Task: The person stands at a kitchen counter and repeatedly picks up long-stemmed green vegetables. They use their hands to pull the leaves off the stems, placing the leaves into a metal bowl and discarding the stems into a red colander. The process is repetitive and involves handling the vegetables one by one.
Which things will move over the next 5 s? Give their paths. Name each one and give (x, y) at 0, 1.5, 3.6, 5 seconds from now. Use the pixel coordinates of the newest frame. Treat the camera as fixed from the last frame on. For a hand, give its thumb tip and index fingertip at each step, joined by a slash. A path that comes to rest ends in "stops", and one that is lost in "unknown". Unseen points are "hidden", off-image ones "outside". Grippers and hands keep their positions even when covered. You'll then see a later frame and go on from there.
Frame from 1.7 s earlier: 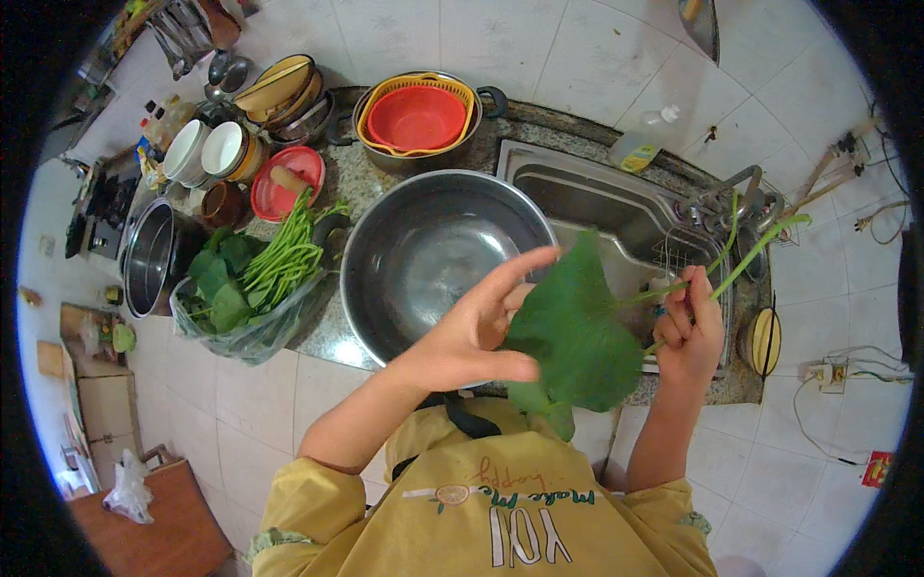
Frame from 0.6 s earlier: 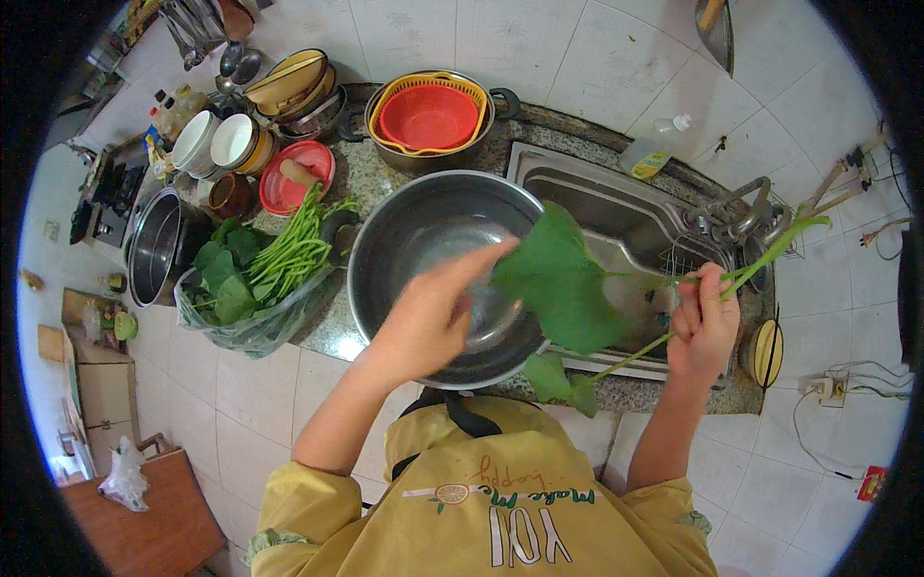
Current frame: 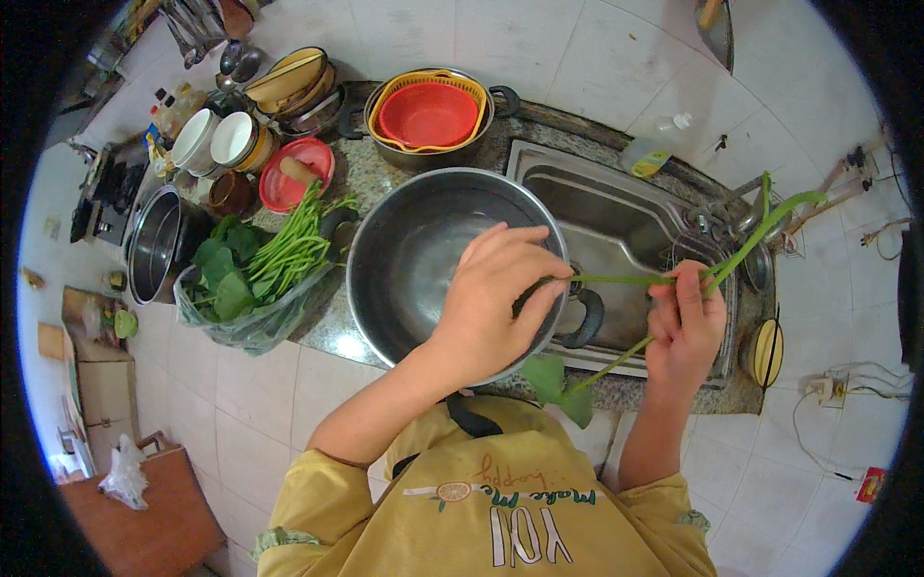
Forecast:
long green vegetable stem: (671, 280) (684, 263) (679, 261) (639, 271)
long green vegetable stem: (707, 286) (714, 284) (712, 278) (637, 285)
broad green leaf: (528, 296) (492, 317) (520, 347) (486, 314)
broad green leaf: (557, 388) (555, 362) (563, 391) (539, 402)
left hand: (553, 291)/(562, 271) (477, 328)/(499, 323) (500, 343)/(536, 317) (517, 274)/(538, 321)
right hand: (693, 269)/(682, 269) (689, 251)/(683, 256) (695, 252)/(687, 257) (599, 281)/(601, 279)

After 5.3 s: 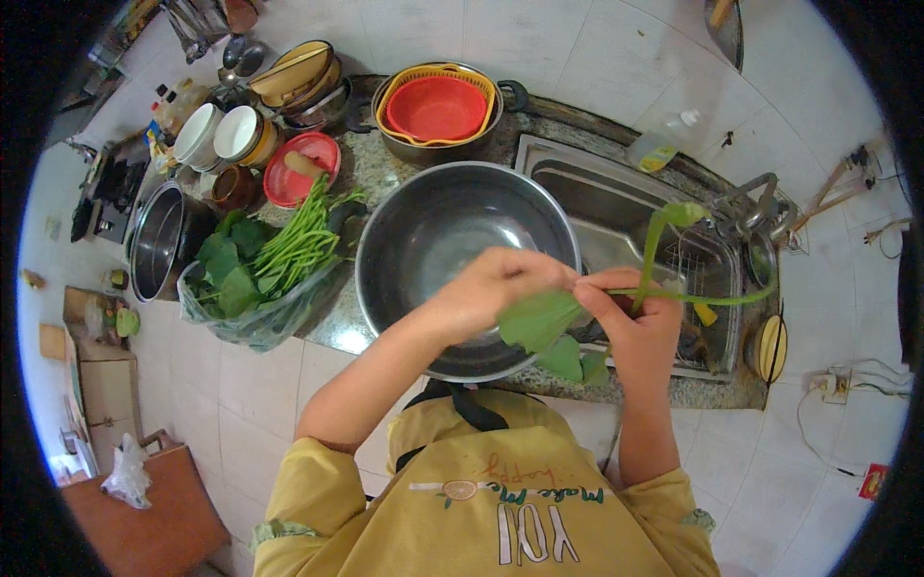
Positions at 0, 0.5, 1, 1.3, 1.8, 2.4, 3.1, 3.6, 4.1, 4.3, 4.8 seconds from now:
long green vegetable stem: (671, 296) (701, 329) (716, 313) (748, 329) (755, 319) stops
long green vegetable stem: (642, 288) (660, 307) (702, 312) (737, 328) (747, 324) (750, 319) (758, 334) (749, 328) stops
broad green leaf: (540, 319) (575, 337) (609, 335) (652, 331) (673, 320) (671, 298) (693, 307) (683, 295) (695, 302) stops
broad green leaf: (575, 364) (605, 369) (634, 406) (659, 404) (648, 389) (640, 366) (648, 370) (647, 366) (641, 369) (640, 365) (647, 360)
left hand: (553, 269)/(569, 284) (578, 298)/(571, 292) (621, 237)/(620, 234) (630, 228)/(655, 199) (667, 290)/(661, 287) (663, 261)/(663, 253) (672, 287)/(668, 280) (674, 261)/(671, 263) (633, 215)/(636, 202) (665, 263)/(655, 268) (621, 193)/(623, 192)
right hand: (583, 290)/(588, 283) (607, 296)/(617, 286) (652, 318)/(651, 317) (697, 318)/(691, 319) (718, 306)/(715, 308) (714, 297)/(712, 298) (734, 307)/(731, 306) (721, 301)/(719, 301) (730, 302)/(726, 303) (729, 300)/(724, 301) (724, 296)/(719, 297)

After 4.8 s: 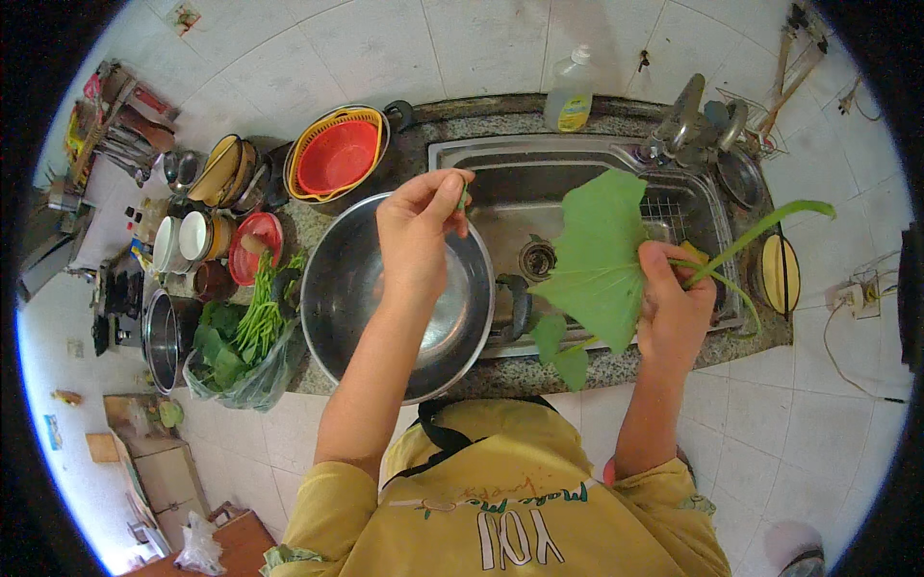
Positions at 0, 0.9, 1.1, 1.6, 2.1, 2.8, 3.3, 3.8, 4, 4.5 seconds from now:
long green vegetable stem: (703, 268) (668, 264) (683, 270) (691, 241) (680, 237) hidden hidden hidden hidden (452, 355)
long green vegetable stem: (700, 274) (694, 283) (688, 286) (701, 280) (688, 275) (679, 250) (642, 235) (551, 257) (465, 278) (337, 279)
broad green leaf: (598, 264) (559, 289) (554, 220) (517, 335) (502, 333) (361, 327) (292, 322) stops
broad green leaf: (560, 351) (583, 368) (589, 341) (554, 366) (542, 366) (474, 329) (447, 386) (401, 380) (335, 408) (350, 391)
left hand: (467, 181)/(478, 177) (539, 274)/(545, 255) (553, 278)/(562, 252) (542, 293)/(562, 290) (519, 281)/(543, 281) (376, 281)/(387, 264) (446, 378)/(451, 358) (394, 362)/(385, 359) (343, 365)/(331, 367) (356, 352)/(346, 355)
right hand: (644, 247)/(644, 249) (631, 257)/(632, 252) (615, 257)/(618, 255) (659, 238)/(642, 233) (649, 232)/(632, 231) (749, 149)/(728, 139) (725, 110)/(703, 107) (761, 125)/(742, 120) (818, 156)/(805, 137) (451, 282)/(425, 279)

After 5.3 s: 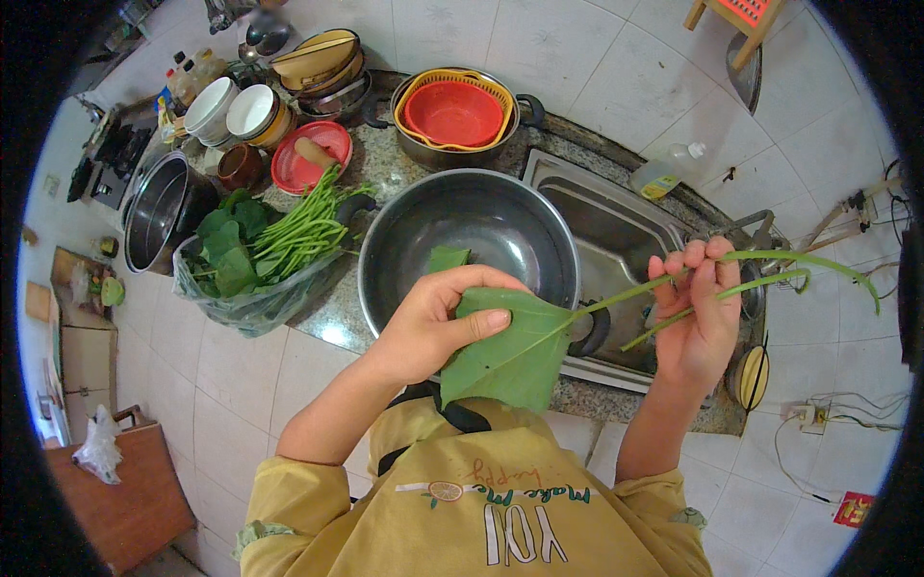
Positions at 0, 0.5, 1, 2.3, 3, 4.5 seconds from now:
long green vegetable stem: (715, 297) (718, 299) (728, 310) (719, 320) (711, 312) (696, 299)
long green vegetable stem: (722, 258) (723, 261) (736, 272) (733, 280) (729, 275) (705, 269)
broad green leaf: (508, 351) (516, 329) (543, 307) (549, 369) (530, 375) (545, 359)
left hand: (515, 325)/(518, 295) (506, 298)/(506, 274) (515, 339)/(505, 223) (556, 337)/(586, 328) (565, 337)/(581, 327) (548, 332)/(565, 326)
right hand: (713, 262)/(707, 249) (721, 264)/(713, 251) (728, 269)/(727, 255) (706, 275)/(696, 266) (694, 268)/(680, 260) (717, 275)/(712, 244)

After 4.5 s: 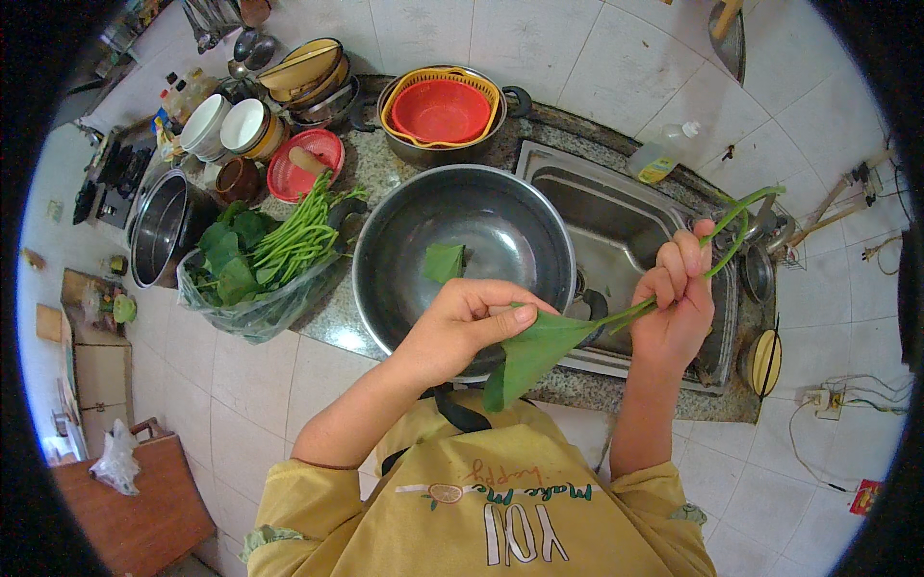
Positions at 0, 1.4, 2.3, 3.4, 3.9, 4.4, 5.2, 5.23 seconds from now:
long green vegetable stem: (690, 281) (691, 291) (671, 280) (660, 285) (591, 263) (627, 273) (620, 289) (621, 289)
long green vegetable stem: (696, 248) (668, 259) (656, 246) (647, 255) (555, 214) (625, 229) stops
broad green leaf: (531, 351) (505, 333) (495, 338) (475, 249) (493, 302) (544, 281) stops
left hand: (532, 322)/(551, 316) (528, 302)/(529, 291) (525, 294)/(529, 297) (421, 222)/(429, 227) (511, 250)/(499, 253) (502, 298)/(498, 210) (519, 303)/(505, 216) (519, 304)/(506, 217)
right hand: (711, 254)/(704, 221) (699, 253)/(678, 250) (680, 240)/(658, 233) (667, 238)/(648, 235) (538, 270)/(535, 256) (597, 242)/(589, 266) (612, 240)/(598, 264) (612, 240)/(598, 264)

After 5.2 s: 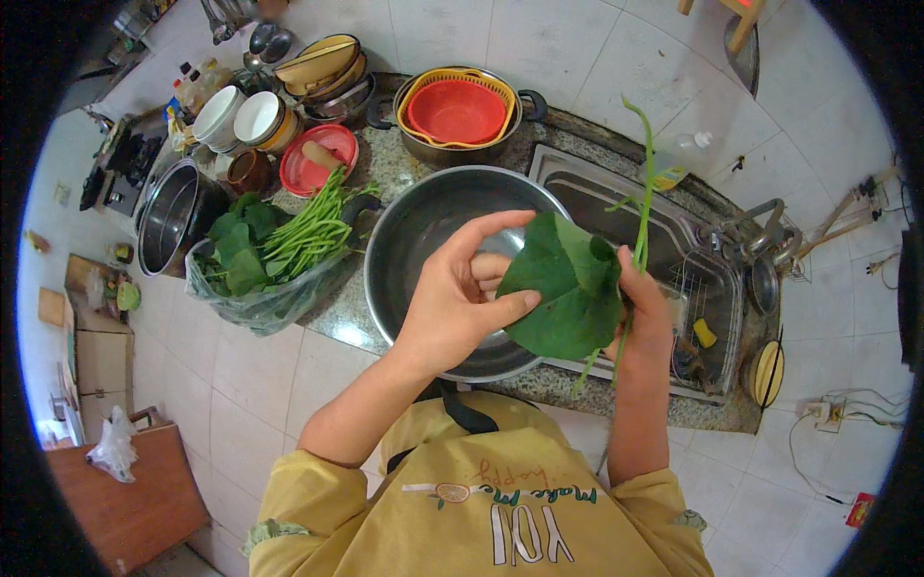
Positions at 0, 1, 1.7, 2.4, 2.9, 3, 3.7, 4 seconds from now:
long green vegetable stem: (632, 296) (618, 303) (623, 334) (634, 264) (563, 257) (569, 267) (741, 329) (639, 350)
long green vegetable stem: (641, 238) (623, 260) (634, 248) (639, 213) (537, 243) (538, 220) (730, 282) (632, 242)
broad green leaf: (562, 287) (558, 274) (574, 273) (527, 273) (480, 263) stops
left hand: (534, 306)/(524, 220) (518, 281)/(526, 265) (444, 243)/(451, 252) (476, 298)/(483, 307) (395, 264)/(401, 254) (408, 272)/(413, 266) (635, 266)/(648, 249) (635, 177)/(657, 195)
right hand: (626, 247)/(611, 270) (610, 248)/(597, 254) (622, 250)/(599, 239) (579, 252)/(573, 246) (530, 253)/(525, 255) (538, 260)/(528, 279) (727, 341)/(694, 324) (663, 335)/(647, 339)

